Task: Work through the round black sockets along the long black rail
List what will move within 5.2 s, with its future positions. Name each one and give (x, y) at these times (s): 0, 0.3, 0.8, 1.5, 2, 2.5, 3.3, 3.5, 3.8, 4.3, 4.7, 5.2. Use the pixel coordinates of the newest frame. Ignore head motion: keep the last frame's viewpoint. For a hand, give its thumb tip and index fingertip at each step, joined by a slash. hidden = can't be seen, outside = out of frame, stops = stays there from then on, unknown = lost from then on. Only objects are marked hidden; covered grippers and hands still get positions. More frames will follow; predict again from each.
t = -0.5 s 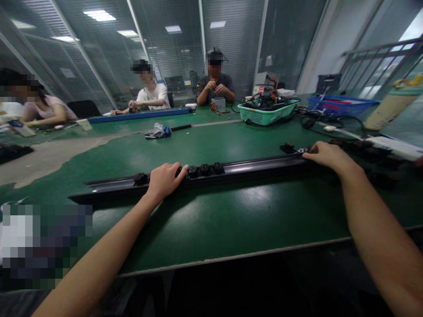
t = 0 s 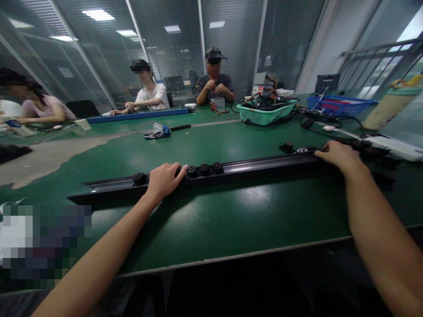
right hand: (314, 151)/(321, 152) (322, 148)/(329, 150) unknown

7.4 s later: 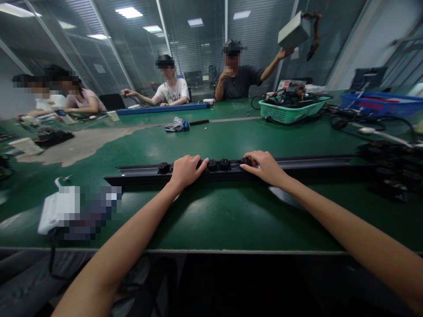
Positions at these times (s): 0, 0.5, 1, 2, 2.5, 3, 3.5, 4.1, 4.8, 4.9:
round black socket: (248, 161) (249, 161) (250, 161) (254, 161) (254, 161) (256, 160) (258, 160) (259, 160) stops
right hand: (241, 165)/(243, 163) (243, 164)/(245, 162) (243, 164)/(245, 162) (247, 163)/(249, 162) (247, 164)/(251, 162) (249, 162)/(252, 161) (251, 162)/(253, 161) (253, 162)/(254, 161) stops

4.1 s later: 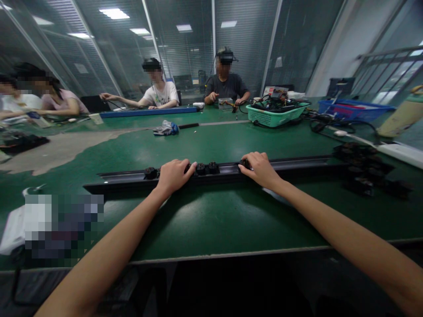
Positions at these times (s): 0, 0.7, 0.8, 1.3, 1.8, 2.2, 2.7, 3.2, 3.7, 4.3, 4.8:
round black socket: (245, 163) (247, 163) (247, 162) (248, 163) (249, 162) (251, 162) (254, 162) (256, 161) (260, 160) (264, 160) (265, 160)
right hand: (240, 165)/(241, 164) (242, 165)/(243, 164) (242, 165)/(244, 164) (240, 166)/(246, 163) (242, 164)/(247, 163) (244, 164)/(248, 163) (246, 164)/(251, 162) (249, 163)/(252, 162) (252, 163)/(257, 161) (256, 162)/(261, 161) (257, 164)/(262, 161)

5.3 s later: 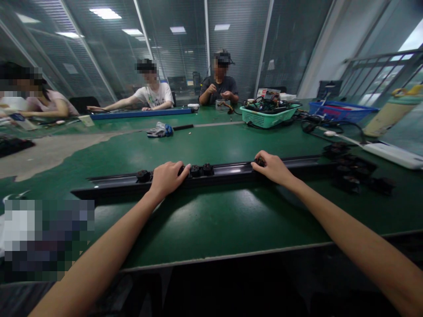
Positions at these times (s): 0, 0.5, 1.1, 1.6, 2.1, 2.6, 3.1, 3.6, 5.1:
round black socket: (260, 161) (266, 160) (270, 159) (272, 158) (274, 158) (277, 158) (278, 157) (281, 157) (286, 158)
right hand: (252, 164)/(256, 162) (258, 163)/(262, 162) (262, 163)/(266, 161) (264, 162)/(269, 161) (266, 162)/(271, 161) (268, 161)/(273, 160) (269, 161)/(274, 160) (271, 160)/(277, 160) (277, 160)/(279, 160)

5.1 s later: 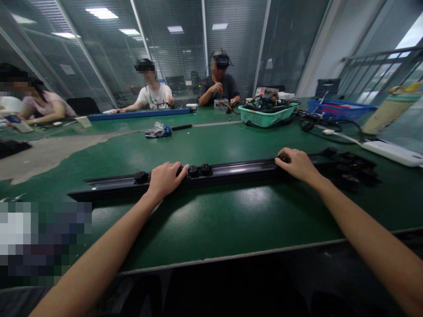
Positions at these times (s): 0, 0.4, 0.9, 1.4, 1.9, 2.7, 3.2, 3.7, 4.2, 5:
round black socket: (284, 158) (288, 156) (291, 156) (295, 154) (297, 154) (302, 154) (305, 154) (308, 154) (310, 154) (318, 153)
right hand: (275, 159)/(278, 160) (278, 159)/(281, 159) (282, 159)/(285, 159) (285, 158)/(289, 158) (288, 157)/(292, 157) (293, 157)/(299, 157) (295, 156)/(303, 157) (298, 155)/(306, 157) (301, 155)/(308, 156) (306, 154)/(314, 155)

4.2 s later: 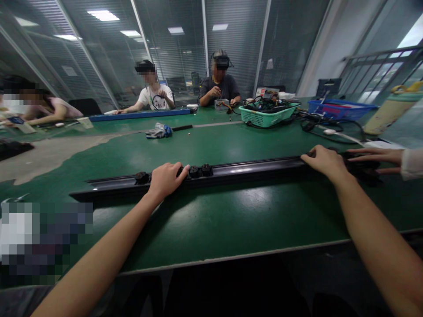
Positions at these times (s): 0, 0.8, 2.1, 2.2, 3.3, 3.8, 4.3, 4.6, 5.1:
round black socket: (311, 154) (319, 153) (336, 152) (336, 152) hidden hidden (327, 154) stops
right hand: (302, 155)/(309, 156) (307, 154)/(316, 155) (326, 151)/(334, 152) (327, 151)/(333, 153) unknown

